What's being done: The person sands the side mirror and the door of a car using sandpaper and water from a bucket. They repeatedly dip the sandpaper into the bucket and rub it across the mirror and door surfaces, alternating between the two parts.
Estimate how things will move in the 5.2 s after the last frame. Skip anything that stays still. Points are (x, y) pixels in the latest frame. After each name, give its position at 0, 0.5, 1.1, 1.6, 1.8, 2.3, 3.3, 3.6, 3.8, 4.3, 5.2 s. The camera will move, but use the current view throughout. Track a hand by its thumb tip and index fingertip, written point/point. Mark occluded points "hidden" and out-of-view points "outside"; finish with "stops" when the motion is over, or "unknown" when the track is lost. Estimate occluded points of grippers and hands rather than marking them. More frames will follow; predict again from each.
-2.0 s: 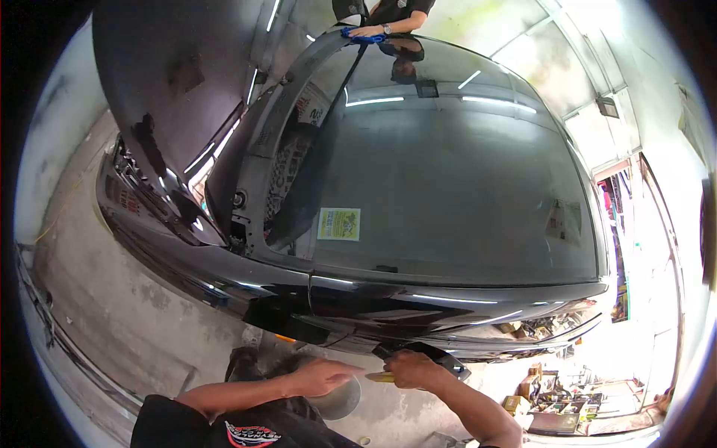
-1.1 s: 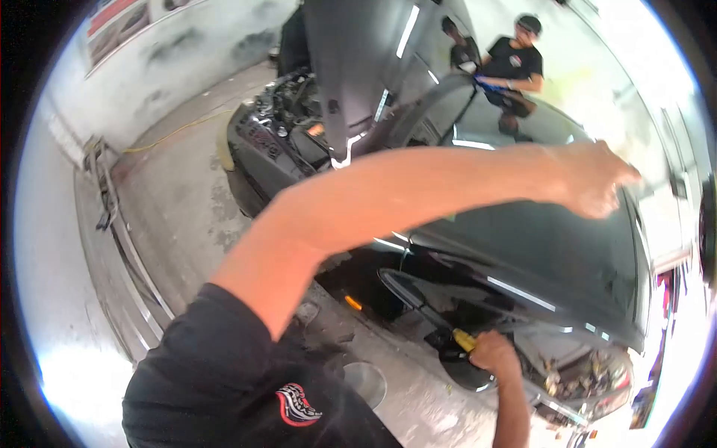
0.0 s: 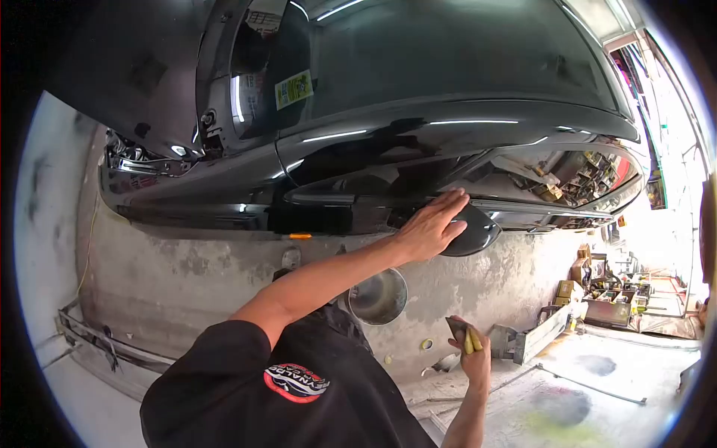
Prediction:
folded gray sandpaper with yellow backing: (464, 334) (449, 267) (414, 253) (417, 244) (423, 235) (421, 221) (423, 216) (422, 217) (420, 217) (434, 199) (494, 233)
left hand: (463, 226)/(465, 194) (405, 258)/(405, 232) (343, 280)/(348, 267) (344, 268)/(350, 255) (341, 260)/(347, 246) (344, 256)/(350, 243) (349, 246)/(358, 233) (353, 244)/(363, 229) (356, 242)/(365, 228) (356, 240)/(366, 226) (416, 231)/(420, 199)
right hand: (456, 334)/(455, 319) (442, 269)/(436, 238) (434, 240)/(404, 230) (437, 234)/(409, 226) (445, 224)/(414, 218) (435, 216)/(415, 210) (439, 208)/(417, 198) (435, 214)/(416, 203) (435, 215)/(420, 207) (444, 201)/(424, 192) (484, 232)/(475, 212)

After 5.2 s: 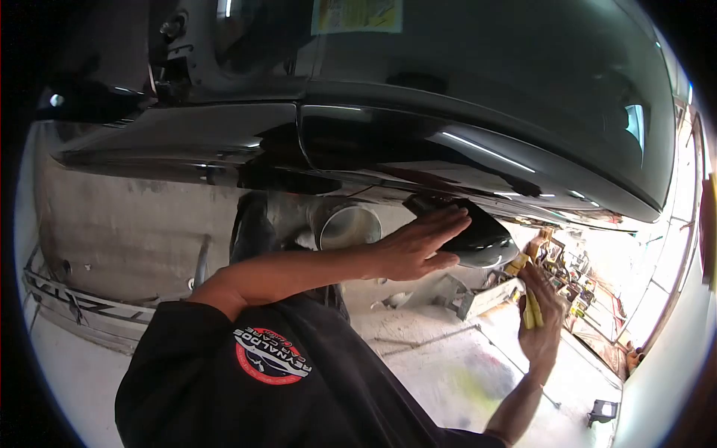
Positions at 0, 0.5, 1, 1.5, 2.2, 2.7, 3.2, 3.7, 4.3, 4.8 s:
folded gray sandpaper with yellow backing: (531, 306) (423, 320) (411, 323) (421, 352) (477, 326) (501, 305) (477, 269) (479, 267) (478, 265) (469, 260)
left hand: (453, 260)/(467, 221) (460, 252)/(479, 239) (419, 261)/(426, 241) (416, 251)/(424, 229) (489, 267)/(501, 250) (494, 268)/(507, 258) (474, 262)/(487, 247) (472, 261)/(484, 243) (475, 261)/(486, 246) (469, 262)/(484, 251)
right hand: (522, 297)/(522, 272) (419, 326)/(419, 311) (406, 326)/(406, 315) (417, 353)/(416, 344) (470, 325)/(474, 315) (498, 304)/(498, 296) (473, 266)/(496, 259) (466, 261)/(501, 254) (473, 261)/(498, 255) (474, 258)/(494, 246)

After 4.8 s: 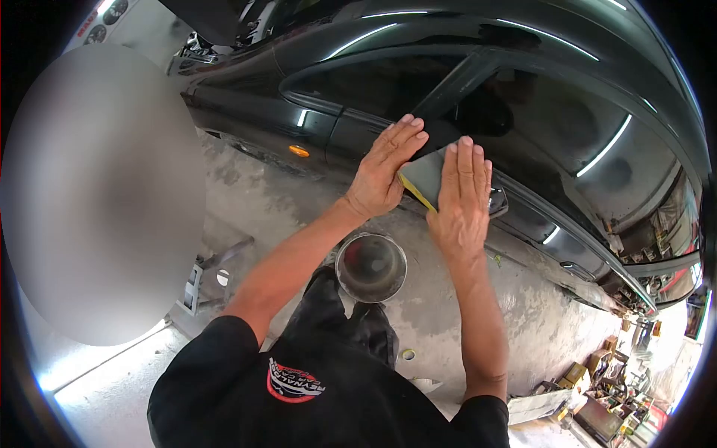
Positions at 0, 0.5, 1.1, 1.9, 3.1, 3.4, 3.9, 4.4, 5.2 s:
folded gray sandpaper with yellow backing: (426, 178) (418, 178) (458, 214) (445, 197) (498, 206) (502, 224) (468, 232) (484, 246) (491, 246)
left hand: (412, 160)/(425, 133) (375, 158)/(387, 138) (456, 182)/(481, 160) (432, 170)/(459, 159) (424, 164)/(453, 158) (423, 166)/(451, 161) (424, 165)/(455, 156) stops
right hand: (442, 189)/(454, 148) (433, 192)/(447, 147) (455, 220)/(489, 203) (436, 216)/(483, 201) (477, 195)/(514, 202) (492, 212)/(503, 221) (471, 213)/(478, 217) (482, 231)/(488, 234) (492, 234)/(484, 225)

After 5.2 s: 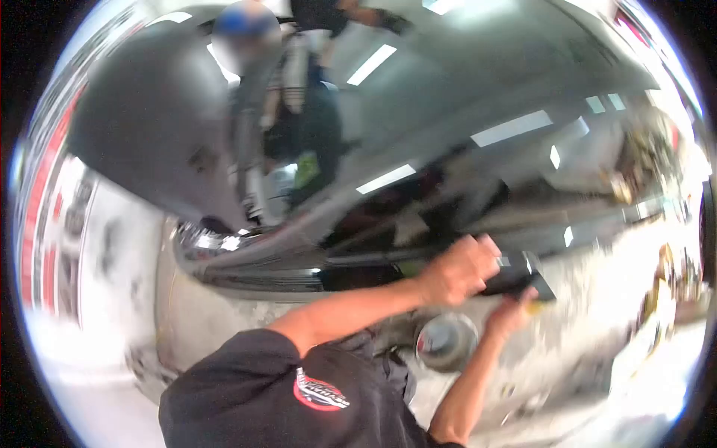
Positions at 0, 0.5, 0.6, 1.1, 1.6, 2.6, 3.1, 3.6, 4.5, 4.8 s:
folded gray sandpaper with yellow backing: (537, 295) (531, 321) (518, 330) (499, 340) (455, 328) (482, 314) (512, 298) (496, 314) (514, 296) (508, 293)
left hand: (481, 285)/(495, 266) (519, 310)/(537, 283) (523, 298)/(539, 279) (470, 316)/(483, 307) (491, 309)/(503, 297) (505, 310)/(522, 291) (510, 305)/(521, 288) (510, 306)/(521, 288) (520, 299)/(530, 285) (522, 297)/(542, 277)
right hand: (534, 289)/(525, 282) (532, 320)/(533, 311) (516, 327)/(517, 322) (497, 340)/(499, 335) (456, 321)/(469, 308) (476, 308)/(500, 306) (509, 295)/(522, 286) (490, 307)/(511, 303) (510, 301)/(533, 289) (501, 300)/(531, 288)

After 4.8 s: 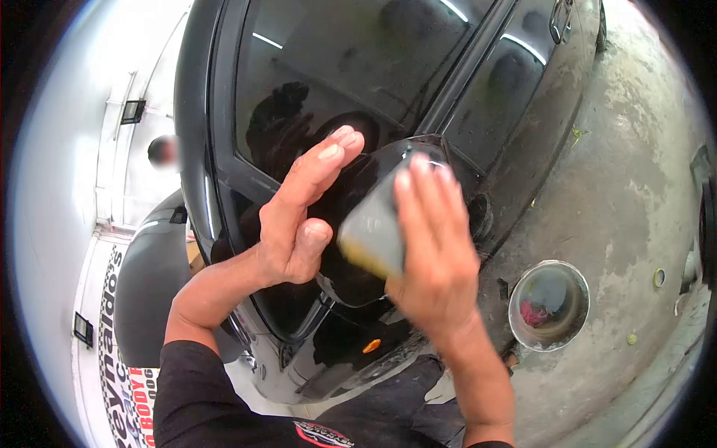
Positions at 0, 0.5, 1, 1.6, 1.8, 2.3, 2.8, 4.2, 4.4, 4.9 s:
folded gray sandpaper with yellow backing: (378, 227) (372, 243) (542, 294) (510, 315) (442, 274) (308, 254) (327, 218) (306, 270) (373, 171) (478, 153)
left hand: (321, 228)/(340, 146) (306, 236)/(323, 139) (438, 229)/(395, 124) (353, 320)/(320, 259) (338, 324)/(307, 275) (261, 333)/(251, 315) (252, 321)/(239, 305) (256, 328)/(247, 313) (256, 332)/(250, 318) (339, 310)/(278, 234)
right hand: (408, 241)/(406, 175) (391, 248)/(386, 190) (526, 296)/(542, 275) (485, 325)/(499, 301) (417, 284)/(434, 243) (324, 269)/(290, 209) (327, 220)/(318, 164) (312, 264)/(301, 223) (375, 212)/(367, 151) (442, 167)/(473, 139)

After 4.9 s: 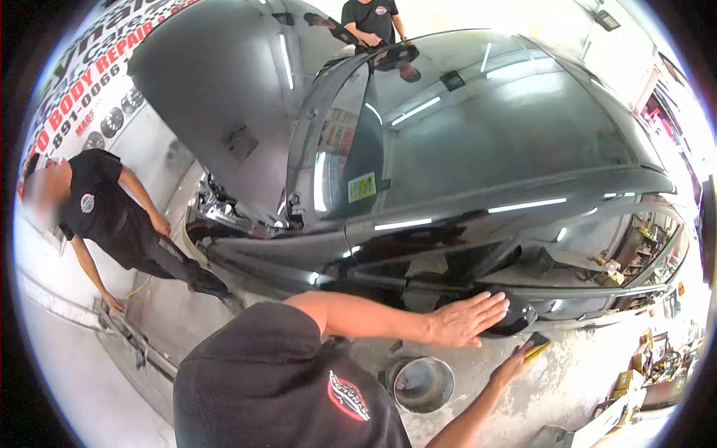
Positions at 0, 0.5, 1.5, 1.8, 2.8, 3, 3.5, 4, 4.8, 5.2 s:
folded gray sandpaper with yellow backing: (536, 346) (495, 409) (512, 372) (472, 358) (473, 342) (495, 343) (472, 337) (514, 339) (460, 397) (458, 398)
left hand: (479, 347)/(504, 311) (506, 345)/(534, 327) (475, 355)/(504, 340) (435, 332)/(455, 332) (504, 314)/(517, 306) (503, 313)/(517, 305) (499, 312)/(514, 305) (503, 312)/(516, 306) (510, 348)/(525, 341) (469, 345)/(477, 341)
right hand: (530, 341)/(536, 338) (493, 407)/(489, 405) (509, 370)/(510, 365) (468, 349)/(490, 347) (469, 337)/(495, 342) (496, 335)/(518, 337) (467, 337)/(498, 333) (503, 332)/(523, 333) (461, 394)/(459, 393) (455, 395)/(456, 394)

